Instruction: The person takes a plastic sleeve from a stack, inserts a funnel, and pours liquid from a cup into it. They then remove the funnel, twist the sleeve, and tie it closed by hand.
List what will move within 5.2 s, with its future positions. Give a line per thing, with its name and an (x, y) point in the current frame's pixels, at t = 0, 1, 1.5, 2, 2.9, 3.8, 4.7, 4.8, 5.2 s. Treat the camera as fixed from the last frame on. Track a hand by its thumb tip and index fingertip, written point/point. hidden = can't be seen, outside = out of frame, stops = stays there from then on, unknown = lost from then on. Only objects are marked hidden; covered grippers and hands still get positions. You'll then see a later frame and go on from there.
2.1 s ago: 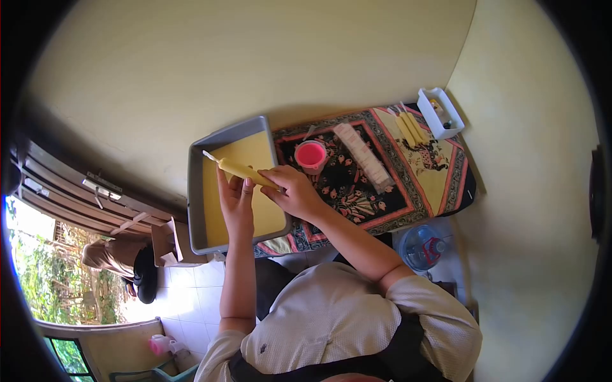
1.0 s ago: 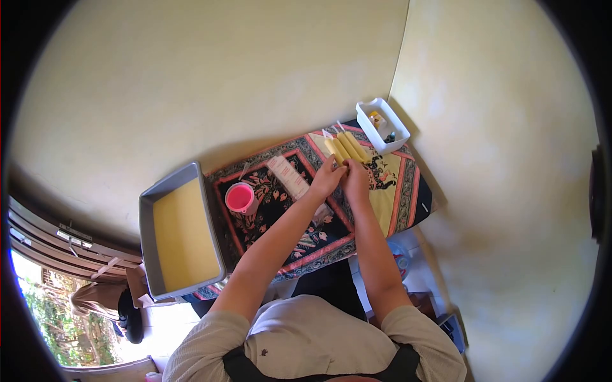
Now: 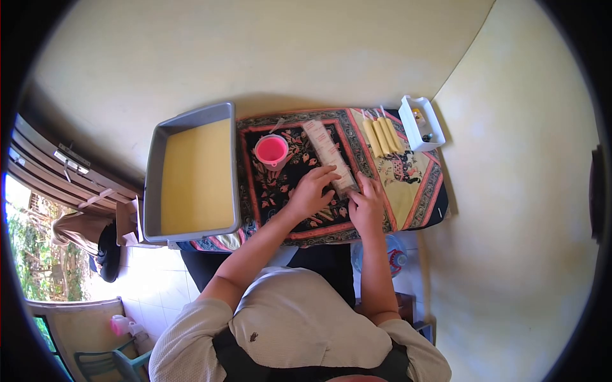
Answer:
narrow clear plastic sleeve: hidden (342, 187) (268, 202) (178, 183) (186, 173) (162, 190) (171, 192) (174, 191) (181, 193)
left hand: (331, 192)/(338, 176) (332, 195)/(340, 178) (281, 231)/(276, 188) (177, 218)/(171, 201) (175, 204)/(170, 191) (148, 182)/(144, 156) (164, 164)/(164, 161) (167, 168)/(167, 165) (177, 171)/(176, 166)
right hand: (354, 199)/(351, 193) (357, 211)/(358, 209) (280, 179)/(269, 173) (183, 168)/(180, 151) (200, 141)/(205, 144) (171, 179)/(160, 154) (170, 168)/(174, 164) (174, 167)/(178, 162) (178, 179)/(184, 171)

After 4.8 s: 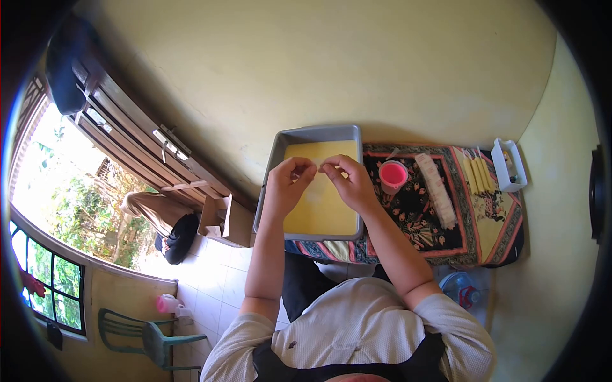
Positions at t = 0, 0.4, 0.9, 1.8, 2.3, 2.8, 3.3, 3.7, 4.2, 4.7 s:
narrow clear plastic sleeve: (315, 191) (319, 194) (305, 190) (300, 200) (300, 199) (301, 200) (303, 201) (312, 203) (295, 192) (279, 192)
pink plastic funnel: (393, 173) (393, 173) (392, 173) (344, 149) (326, 156) (327, 157) (315, 159) (309, 157) (266, 150) (248, 149)
clear plastic cup: (391, 182) (391, 182) (391, 182) (391, 182) (391, 182) (391, 182) (391, 182) (391, 182) (388, 180) (341, 160)
left hand: (312, 169)/(310, 166) (318, 174)/(316, 170) (305, 172)/(300, 170) (310, 181)/(302, 177) (309, 184)/(303, 179) unknown
right hand: (322, 170)/(323, 166) (324, 181)/(328, 175) (396, 190)/(395, 183) (357, 162)/(363, 157) (337, 172)/(342, 165) (338, 172)/(342, 165) (321, 176)/(324, 168) (318, 176)/(319, 155) (382, 193)/(399, 159) (345, 175)/(335, 145)

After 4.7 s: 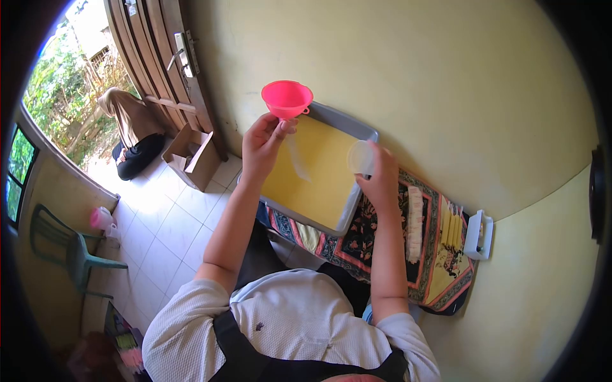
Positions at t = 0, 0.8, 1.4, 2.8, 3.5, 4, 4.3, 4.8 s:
narrow clear plastic sleeve: (295, 159) (286, 168) (293, 175) (307, 175) (306, 173) (306, 170) stops
pink plastic funnel: (287, 99) (282, 115) (296, 121) (321, 123) (322, 122) (324, 117) stops
clear plastic cup: (362, 159) (326, 162) (340, 138) (345, 96) (341, 96) (339, 95) (349, 86) (377, 105)
left hand: (285, 123)/(288, 114) (278, 138)/(281, 129) (290, 144)/(293, 133) (312, 144)/(316, 137) (313, 142)/(318, 135) (315, 137)/(319, 130) stops
right hand: (356, 173)/(365, 142) (329, 177)/(328, 146) (344, 153)/(342, 118) (354, 119)/(349, 70) (354, 116)/(343, 72) (350, 113)/(332, 79) (345, 109)/(325, 87) (368, 124)/(394, 83)

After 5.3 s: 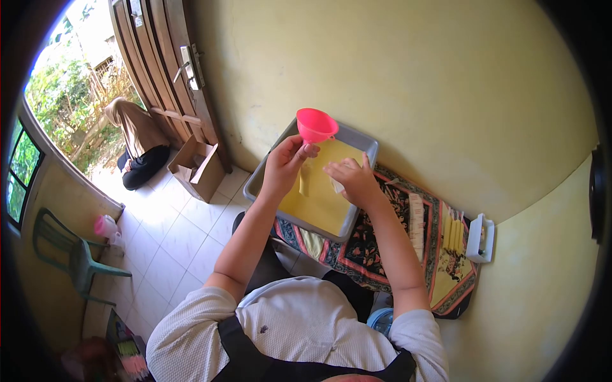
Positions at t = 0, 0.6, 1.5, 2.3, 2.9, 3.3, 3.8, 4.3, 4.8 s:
narrow clear plastic sleeve: (305, 176) (298, 175) (303, 174) (307, 172) (307, 175) (327, 179) (340, 183) (341, 178) (333, 177)
pink plastic funnel: (317, 126) (307, 124) (313, 125) (318, 121) (327, 128) (355, 129) (387, 141) (436, 166) (407, 193)
clear plastic cup: (341, 179) (343, 160) (342, 97) (376, 114) (396, 189) (394, 195) (401, 202) stops
left hand: (308, 145)/(312, 138) (302, 145)/(306, 138) (309, 144)/(313, 138) (310, 140)/(315, 135) (307, 148)/(312, 145) (325, 146)/(329, 144) (343, 154)/(345, 148) (342, 150)/(342, 148) (333, 150)/(334, 149)
right hand: (344, 189)/(327, 167) (344, 174)/(344, 140) (334, 112)/(313, 95) (365, 131)/(387, 100) (387, 192)/(405, 189) (383, 195)/(405, 183) (363, 150)/(372, 143) (404, 175)/(411, 174) (390, 207)/(394, 199)

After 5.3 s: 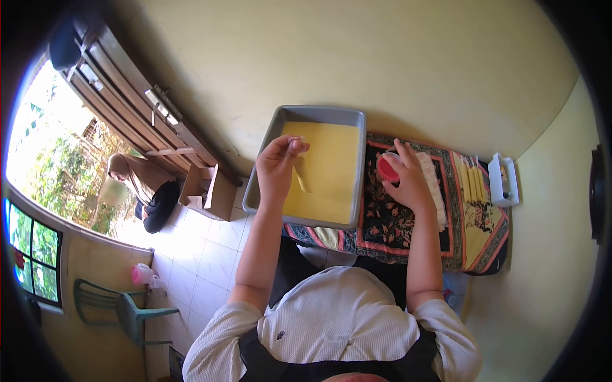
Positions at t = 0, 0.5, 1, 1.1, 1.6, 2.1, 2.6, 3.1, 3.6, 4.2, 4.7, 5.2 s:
narrow clear plastic sleeve: (301, 173) (313, 171) (303, 159) (308, 161) (315, 162) (310, 154) (302, 174) (303, 173) (303, 176) (308, 162) (318, 154) (321, 154)
left hand: (297, 142)/(300, 139) (302, 135)/(305, 127) (287, 130)/(312, 130) (290, 129)/(315, 131) (304, 133)/(319, 128) (308, 135)/(310, 137) (315, 138)/(313, 141) (318, 141)/(316, 145) (318, 144)/(315, 150) (314, 139)/(312, 140) (316, 138)/(313, 140) (320, 137)/(315, 144)
right hand: (385, 179)/(385, 156) (298, 146)/(297, 138) (294, 124)/(283, 123) (298, 122)/(285, 123) (304, 123)/(288, 129) (309, 127)/(295, 126) (317, 121)/(301, 130) (322, 122)/(307, 129) (322, 122)/(309, 133) (313, 130)/(301, 132) (318, 126)/(303, 129) (321, 120)/(306, 128)

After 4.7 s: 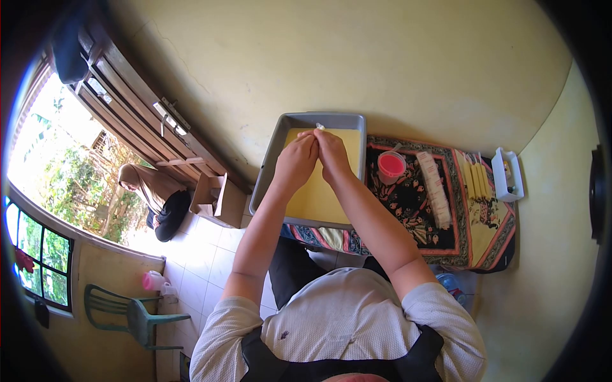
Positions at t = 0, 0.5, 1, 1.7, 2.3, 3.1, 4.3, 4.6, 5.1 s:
narrow clear plastic sleeve: (318, 158) (321, 157) (320, 159) (312, 163) (308, 174) (320, 173) (321, 175) (313, 183) (322, 176)
left hand: (315, 142)/(313, 144) (319, 141)/(314, 148) (317, 143)/(314, 149) (298, 141)/(297, 131) (304, 156)/(312, 154) (310, 154)/(317, 151) (315, 149)/(311, 142) (316, 152)/(312, 145) (318, 148)/(315, 143)
right hand: (317, 131)/(303, 134) (320, 125)/(306, 133) (320, 126)/(309, 132) (299, 135)/(302, 139) (315, 144)/(314, 144) (323, 147)/(320, 147) (328, 148)/(322, 145) (327, 153)/(319, 151) (322, 148)/(323, 146)

